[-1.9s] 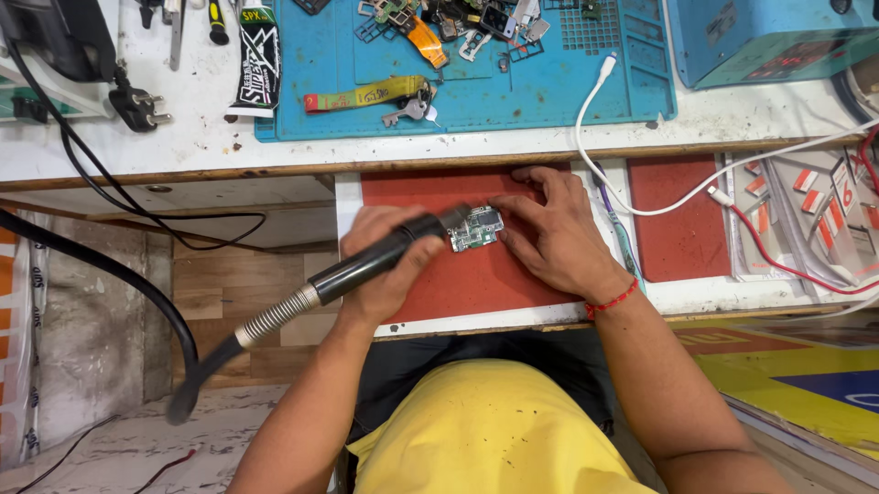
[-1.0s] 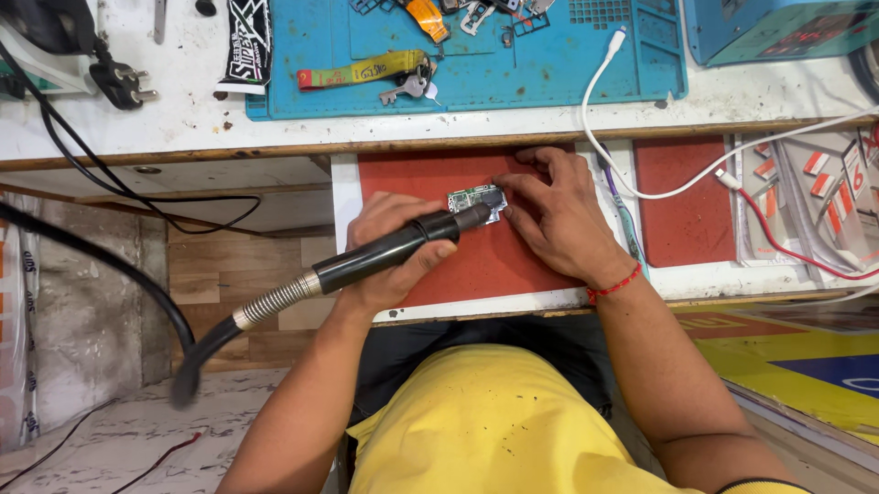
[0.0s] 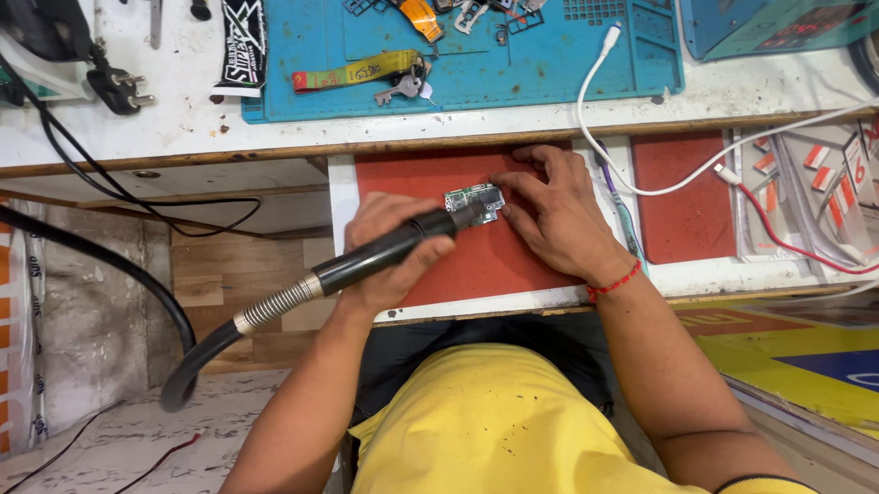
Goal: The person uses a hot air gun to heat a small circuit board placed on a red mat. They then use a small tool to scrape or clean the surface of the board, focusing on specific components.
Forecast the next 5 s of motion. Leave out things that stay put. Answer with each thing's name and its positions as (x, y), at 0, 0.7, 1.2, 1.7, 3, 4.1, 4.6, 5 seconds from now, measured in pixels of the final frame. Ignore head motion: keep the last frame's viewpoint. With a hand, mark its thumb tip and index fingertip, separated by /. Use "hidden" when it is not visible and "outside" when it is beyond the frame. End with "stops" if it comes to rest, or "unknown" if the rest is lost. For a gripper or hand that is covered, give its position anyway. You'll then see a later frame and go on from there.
left hand: (455, 249)/(434, 209) (450, 248)/(435, 207) (455, 254)/(435, 207) (451, 256)/(435, 212) (443, 237)/(421, 204) (443, 244)/(429, 209) (446, 257)/(436, 216) (441, 234)/(424, 201)

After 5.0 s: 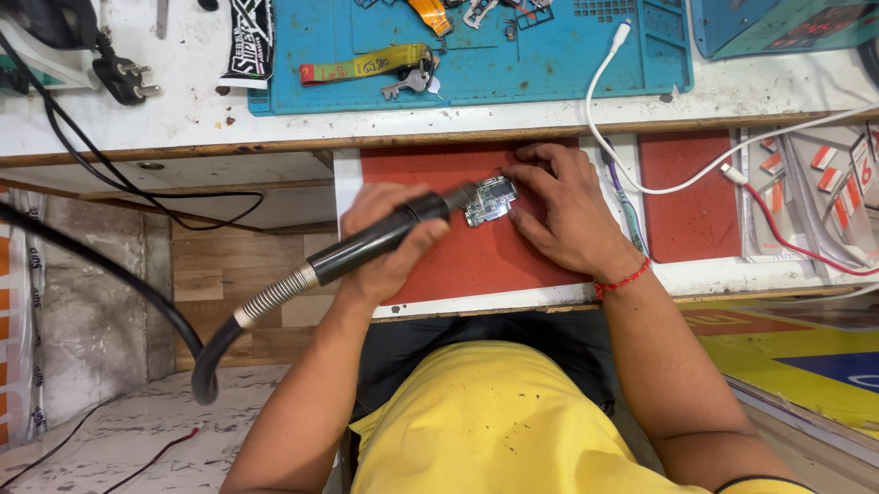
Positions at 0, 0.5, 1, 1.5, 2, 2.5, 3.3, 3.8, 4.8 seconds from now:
left hand: (447, 231)/(431, 197) (457, 246)/(438, 203) (459, 256)/(443, 206) (460, 258)/(440, 211) (460, 252)/(442, 207) (449, 233)/(429, 195) (434, 222)/(415, 192) (448, 247)/(435, 208) (458, 248)/(439, 204)

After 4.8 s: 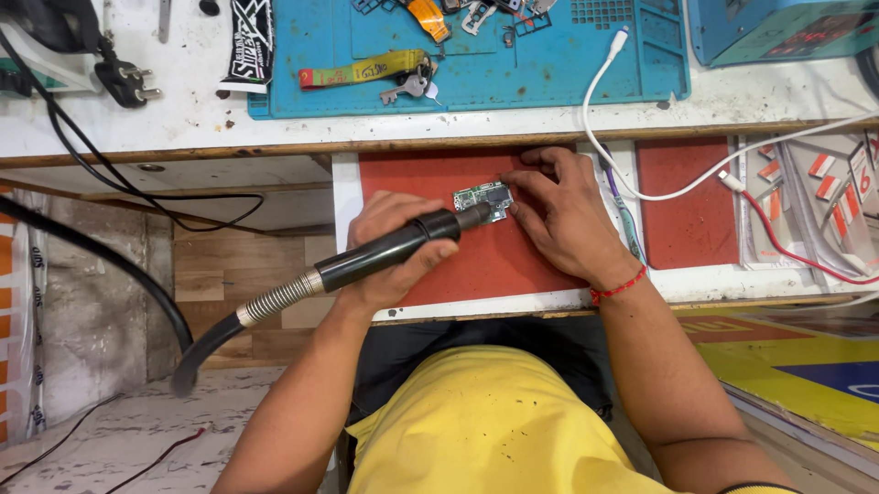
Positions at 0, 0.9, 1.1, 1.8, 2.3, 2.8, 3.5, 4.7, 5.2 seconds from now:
black hot air gun: (389, 248) (393, 251) (380, 242) (355, 240) (356, 252) (351, 244) stops
left hand: (456, 253)/(438, 209) (458, 262)/(441, 215) (450, 241)/(431, 197) (415, 214)/(395, 183) (416, 232)/(416, 216) (414, 215)/(402, 202) (418, 223)/(403, 202) stops
right hand: (514, 208)/(507, 176) (512, 213)/(504, 178) (510, 215)/(502, 181) (511, 216)/(508, 181) (494, 228)/(490, 180) (506, 224)/(496, 182) stops

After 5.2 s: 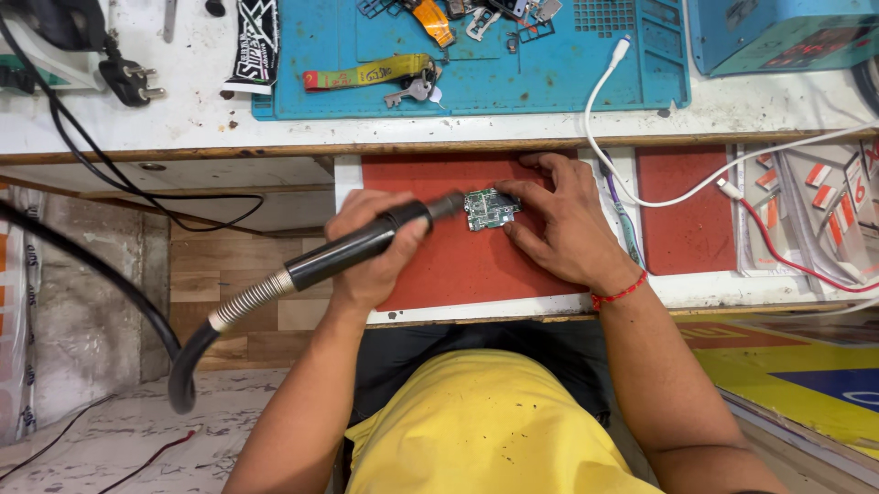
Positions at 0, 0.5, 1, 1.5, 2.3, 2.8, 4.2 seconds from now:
black hot air gun: (360, 246) (370, 244) (381, 246) (364, 260) (339, 212) (340, 219) (360, 251)
small green circuit board: (492, 209) (489, 203) (483, 216) (472, 225) (473, 212) (469, 220) (462, 213)
left hand: (426, 223)/(415, 208) (438, 233)/(419, 201) (446, 251)/(433, 218) (435, 245)/(417, 214) (346, 221)/(346, 188) (350, 229)/(365, 196) (424, 250)/(417, 220)
right hand: (514, 227)/(499, 184) (511, 224)/(507, 178) (511, 220)/(503, 185) (501, 226)/(489, 195) (496, 222)/(487, 189) (495, 228)/(484, 196) (493, 217)/(484, 188)

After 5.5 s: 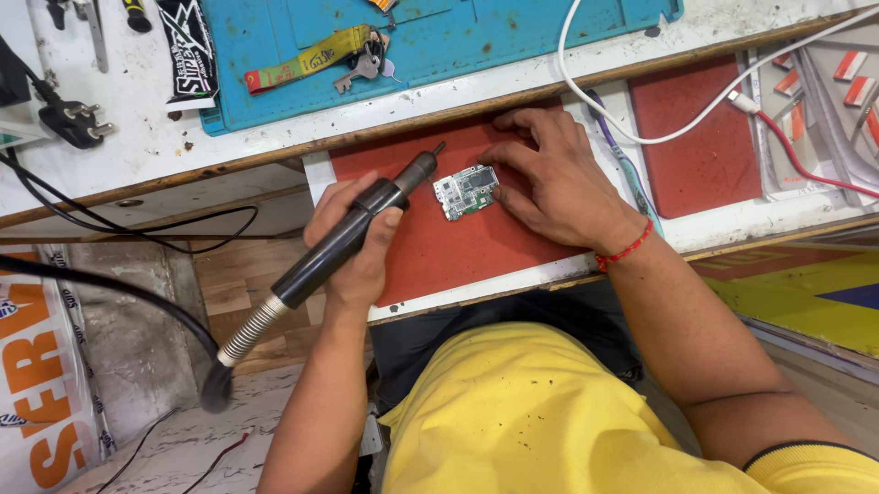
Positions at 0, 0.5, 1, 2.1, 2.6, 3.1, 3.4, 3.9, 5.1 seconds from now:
left hand: (399, 214)/(379, 181) (405, 220)/(384, 186) (398, 217)/(382, 187) (408, 220)/(398, 192) (402, 224)/(387, 191) (409, 219)/(399, 194) (399, 205)/(383, 179) stops

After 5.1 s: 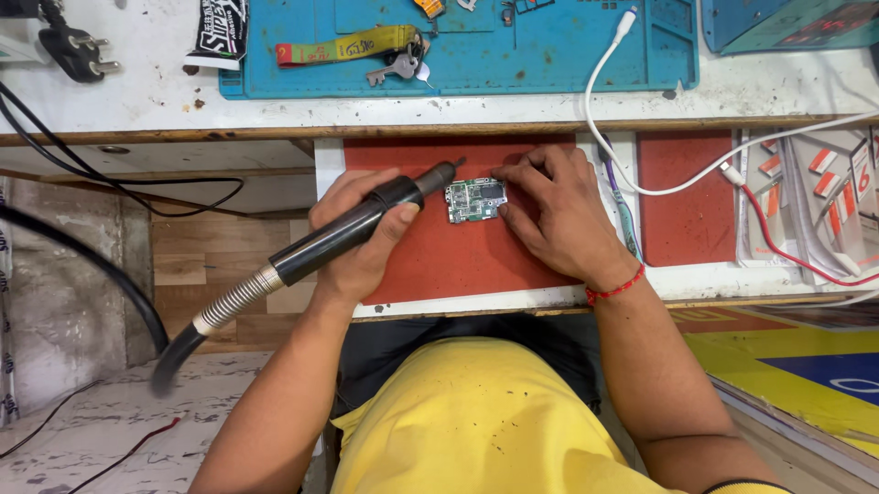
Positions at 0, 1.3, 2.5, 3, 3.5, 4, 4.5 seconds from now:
black hot air gun: (345, 231) (360, 246) (368, 250) (368, 248) (364, 244) (359, 237) (357, 236)
left hand: (413, 213)/(396, 180) (432, 247)/(426, 214) (443, 251)/(433, 220) (442, 248)/(427, 214) (437, 244)/(425, 212) (432, 226)/(416, 200) (432, 221)/(415, 199)

